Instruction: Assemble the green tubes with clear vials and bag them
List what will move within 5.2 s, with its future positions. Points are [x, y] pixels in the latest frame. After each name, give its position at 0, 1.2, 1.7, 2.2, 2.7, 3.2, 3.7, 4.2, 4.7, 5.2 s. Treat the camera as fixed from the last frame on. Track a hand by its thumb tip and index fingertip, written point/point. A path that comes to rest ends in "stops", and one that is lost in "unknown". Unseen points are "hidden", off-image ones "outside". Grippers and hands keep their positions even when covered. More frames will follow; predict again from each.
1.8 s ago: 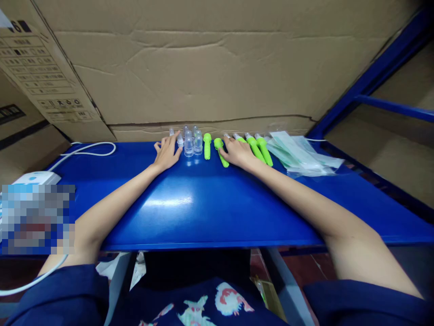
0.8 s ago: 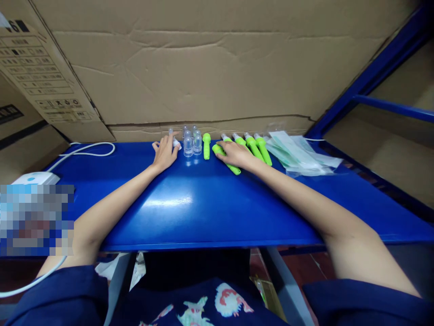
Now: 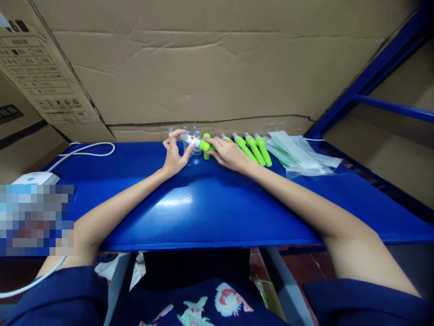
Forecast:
green tube: [209, 149] [208, 150] [210, 153] [209, 153] [209, 153] [210, 155] [212, 157] [211, 158] [224, 149] [225, 156]
small white insert with clear tip: [191, 139] [192, 143] [192, 145] [193, 145] [193, 146] [194, 148] [195, 148] [194, 149] [215, 121] [217, 137]
left hand: [195, 145]/[185, 131] [198, 150]/[189, 139] [201, 155]/[192, 141] [201, 156]/[193, 142] [201, 156]/[193, 142] [201, 157]/[194, 143] [202, 160]/[194, 140] [203, 159]/[196, 141] [187, 143]/[184, 128] [188, 144]/[187, 134]
right hand: [208, 152]/[202, 140] [206, 154]/[202, 141] [205, 158]/[201, 152] [206, 159]/[201, 154] [207, 159]/[201, 154] [207, 162]/[200, 159] [207, 163]/[200, 152] [206, 163]/[197, 149] [216, 141]/[218, 126] [218, 146]/[220, 140]

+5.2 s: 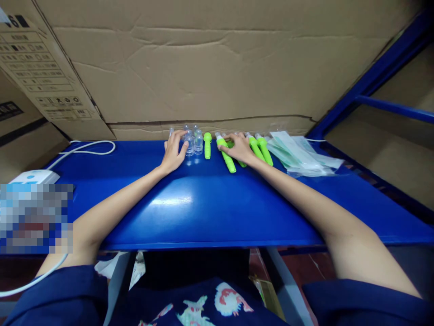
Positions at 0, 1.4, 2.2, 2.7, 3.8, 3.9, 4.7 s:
green tube: [207, 146] [207, 146] [212, 151] [217, 150] [213, 148] [214, 148] [209, 144]
small white insert with clear tip: [172, 132] [173, 134] [173, 134] [172, 111] [198, 125] [198, 126] [193, 123]
left hand: [190, 143]/[188, 133] [171, 134]/[171, 126] [174, 139]/[173, 129] [178, 108]/[169, 98] [203, 135]/[201, 123] [203, 136]/[201, 125] [199, 135]/[197, 121]
right hand: [219, 146]/[221, 140] [209, 138]/[209, 137] [204, 147]/[210, 141] [208, 148]/[213, 147] [204, 150]/[203, 137] [204, 150]/[203, 138] [203, 139]/[205, 144]

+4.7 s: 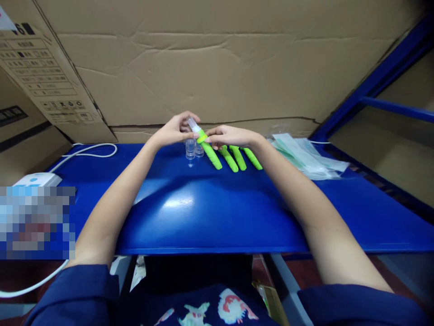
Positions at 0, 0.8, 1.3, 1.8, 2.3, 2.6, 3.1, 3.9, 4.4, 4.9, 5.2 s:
green tube: [210, 151] [212, 147] [218, 145] [210, 150] [213, 147] [215, 143] [217, 148] [217, 157] stops
small white insert with clear tip: [194, 126] [195, 122] [196, 124] [193, 121] [194, 118] [198, 114] [208, 126] [210, 139] stops
left hand: [200, 138]/[199, 123] [203, 136]/[200, 120] [206, 136]/[202, 123] [198, 130]/[196, 114] [200, 124]/[197, 111] [200, 120]/[198, 106] [191, 113]/[188, 106] [179, 133]/[181, 132] [181, 133]/[184, 131] [196, 143]/[196, 137] [194, 149]/[196, 142]
right hand: [204, 142]/[207, 147] [206, 134]/[202, 138] [203, 130]/[206, 139] [203, 140]/[197, 121] [201, 137]/[200, 124] [204, 134]/[202, 122] [211, 139]/[212, 132] [212, 150]/[211, 143] [213, 148]/[213, 140] [219, 136]/[220, 134] [220, 136]/[219, 136]

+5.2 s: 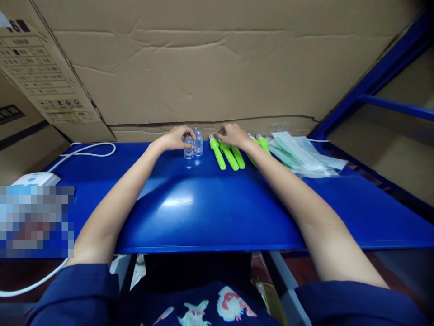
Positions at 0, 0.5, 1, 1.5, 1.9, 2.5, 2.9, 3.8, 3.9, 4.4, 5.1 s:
green tube: [218, 155] [218, 155] [218, 157] [218, 162] [220, 158] [228, 147] [228, 151] [225, 144] [225, 144] [223, 143] [212, 127]
small white insert with clear tip: [212, 137] [211, 137] [210, 139] [210, 144] [210, 139] [207, 126] [202, 137] [196, 138] [196, 138] [195, 138] [188, 130]
clear plastic vial: [189, 148] [187, 152] [187, 146] [188, 136] [189, 133] [188, 133] [191, 135] [194, 138] [194, 138] [194, 138] [185, 130]
left hand: [193, 148]/[195, 141] [190, 162]/[191, 153] [191, 156]/[188, 147] [196, 144]/[197, 140] [193, 128]/[191, 136] [196, 133]/[190, 134] [199, 141]/[198, 132] [205, 149]/[206, 137] [207, 150]/[206, 139] [207, 148]/[206, 139] [197, 135]/[192, 131]
right hand: [219, 135]/[218, 135] [211, 144]/[211, 138] [209, 150]/[212, 140] [205, 155]/[209, 143] [207, 150]/[209, 140] [211, 137]/[207, 130] [209, 145]/[200, 136] [203, 142]/[204, 130] [203, 141]/[204, 130] [202, 140]/[204, 131] [216, 135]/[216, 126]

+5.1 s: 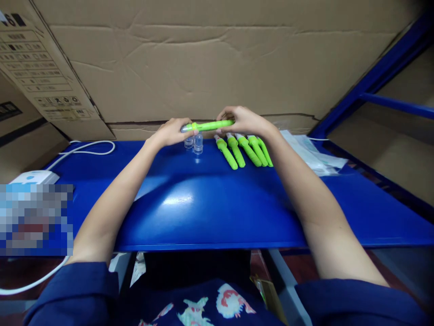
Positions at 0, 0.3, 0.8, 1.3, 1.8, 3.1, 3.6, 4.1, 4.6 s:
left hand: [197, 133]/[192, 129] [195, 126]/[191, 129] [199, 135]/[192, 131] [192, 122]/[186, 134] [195, 131]/[188, 132] [195, 124]/[186, 132] [194, 121]/[186, 135] [196, 135]/[184, 135] [197, 131]/[184, 136]
right hand: [216, 133]/[216, 124] [216, 130]/[216, 127] [212, 124]/[221, 136] [215, 134]/[215, 127] [212, 124]/[220, 134] [216, 129]/[217, 120] [217, 129]/[219, 130] [215, 126]/[220, 130] [216, 128]/[218, 118]

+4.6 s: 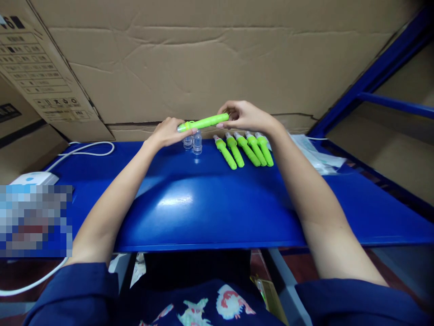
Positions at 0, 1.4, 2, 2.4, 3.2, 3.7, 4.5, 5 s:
green tube: [207, 121] [208, 128] [206, 129] [208, 123] [211, 131] [212, 131] [210, 132] [209, 136]
small white insert with clear tip: hidden [183, 131] hidden hidden [189, 132] [191, 133] stops
clear plastic vial: [180, 129] [181, 132] [183, 133] [181, 129] [187, 132] [189, 133] stops
left hand: [196, 131]/[184, 136] [197, 139]/[184, 138] [200, 134]/[188, 140] [195, 132]/[183, 134] [201, 140]/[190, 132] [204, 141]/[191, 136] [207, 142]/[195, 138] [203, 147]/[194, 130]
right hand: [215, 129]/[217, 119] [219, 130]/[221, 132] [219, 127]/[228, 137] [215, 127]/[216, 124] [210, 138]/[212, 132] [210, 133]/[214, 136] [210, 131]/[217, 137] [206, 141]/[207, 131]

